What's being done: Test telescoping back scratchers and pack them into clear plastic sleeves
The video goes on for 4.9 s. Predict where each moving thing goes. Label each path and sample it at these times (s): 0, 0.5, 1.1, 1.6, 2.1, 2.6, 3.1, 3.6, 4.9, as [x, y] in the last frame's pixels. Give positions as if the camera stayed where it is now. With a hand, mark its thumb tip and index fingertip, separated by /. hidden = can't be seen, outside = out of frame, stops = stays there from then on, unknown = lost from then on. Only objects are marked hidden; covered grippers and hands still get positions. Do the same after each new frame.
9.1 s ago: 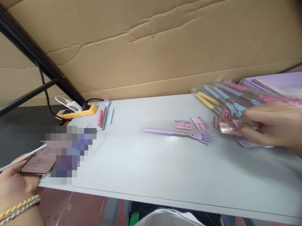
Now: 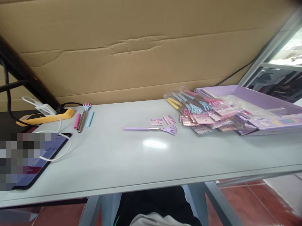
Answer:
purple telescoping back scratcher: [151, 129] [151, 129] [154, 127] [148, 119] [146, 121] [146, 120] [148, 122] [150, 121] [143, 117]

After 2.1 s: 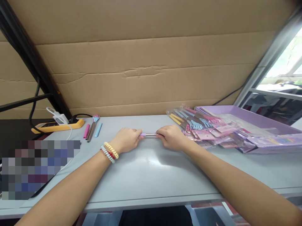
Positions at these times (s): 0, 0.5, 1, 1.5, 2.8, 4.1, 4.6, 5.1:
purple telescoping back scratcher: [149, 134] [149, 134] [151, 136] [152, 135] [145, 130] [157, 110] [162, 110] [152, 113]
left hand: [142, 136]/[138, 138] [141, 135]/[137, 136] [145, 134]/[141, 135] [103, 128]/[101, 127] [148, 133]/[141, 137] [113, 115]/[112, 115] [115, 116]/[115, 116] [130, 120]/[129, 119]

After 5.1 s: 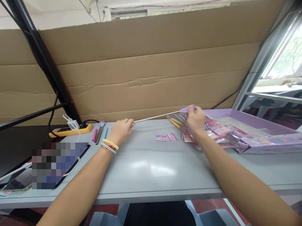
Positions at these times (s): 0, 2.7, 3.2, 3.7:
purple telescoping back scratcher: [153, 117] [160, 118] [145, 119] [136, 131]
left hand: [133, 124]/[132, 123] [101, 119]/[103, 125] [116, 119]/[115, 124] [137, 125]/[135, 133]

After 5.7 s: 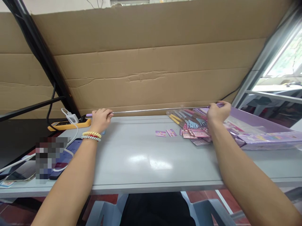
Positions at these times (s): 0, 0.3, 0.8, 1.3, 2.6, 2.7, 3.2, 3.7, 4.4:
purple telescoping back scratcher: [156, 110] [144, 116] [143, 126] [155, 127] [154, 136] [154, 137] [157, 140] [158, 135] [155, 132]
left hand: [111, 114]/[112, 114] [131, 119]/[130, 119] [148, 126]/[145, 128] [149, 136]/[147, 135] [151, 137]/[142, 143] [152, 138]/[143, 144] [150, 142]/[144, 144] [142, 126]/[140, 117] [138, 128]/[140, 126]

